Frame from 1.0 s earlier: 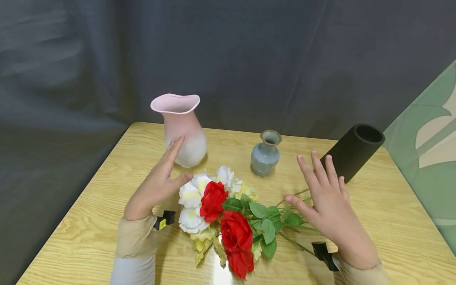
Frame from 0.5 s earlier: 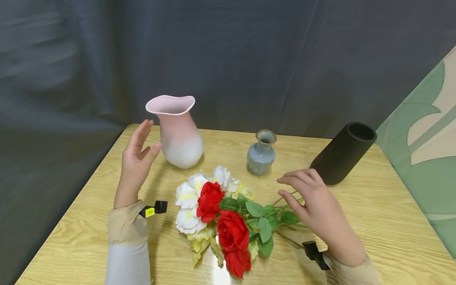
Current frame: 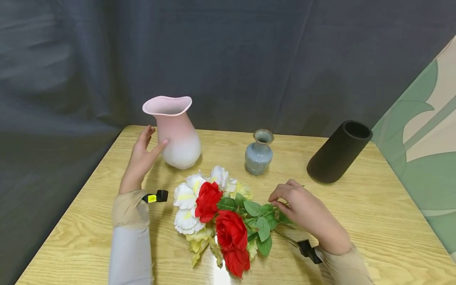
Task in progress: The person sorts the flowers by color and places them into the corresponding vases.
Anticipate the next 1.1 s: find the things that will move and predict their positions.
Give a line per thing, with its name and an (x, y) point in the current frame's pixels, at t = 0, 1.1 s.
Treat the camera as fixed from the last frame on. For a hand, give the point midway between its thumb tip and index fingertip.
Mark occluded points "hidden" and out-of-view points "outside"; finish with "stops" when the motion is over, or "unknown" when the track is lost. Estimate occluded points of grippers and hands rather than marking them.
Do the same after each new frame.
left hand: (162, 132) (172, 132)
right hand: (276, 203) (272, 212)

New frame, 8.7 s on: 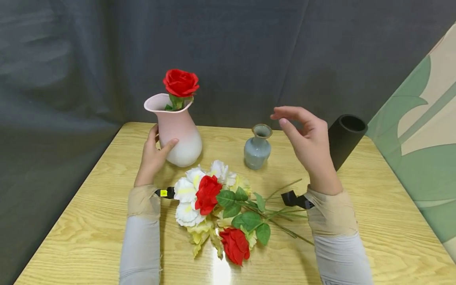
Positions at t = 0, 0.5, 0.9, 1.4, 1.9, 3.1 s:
red rose with leafy stem: (235, 245) (235, 245) (235, 245) (235, 245) (233, 240) (243, 180)

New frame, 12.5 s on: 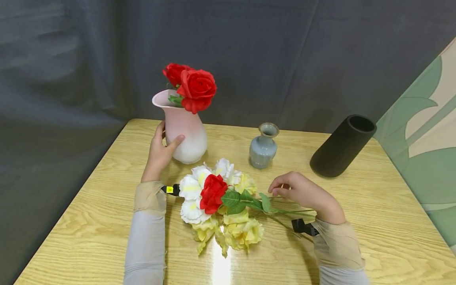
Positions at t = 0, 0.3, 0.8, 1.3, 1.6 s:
red rose with leafy stem: (213, 193) (213, 193) (214, 197) (210, 202) hidden
right hand: (276, 193) (273, 200) (271, 207) (274, 213) unknown

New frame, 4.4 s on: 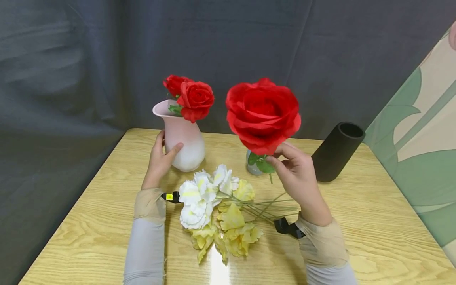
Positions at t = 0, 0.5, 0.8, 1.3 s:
red rose with leafy stem: (263, 116) (325, 117) (340, 140) hidden
right hand: (270, 157) (261, 144) (261, 132) unknown

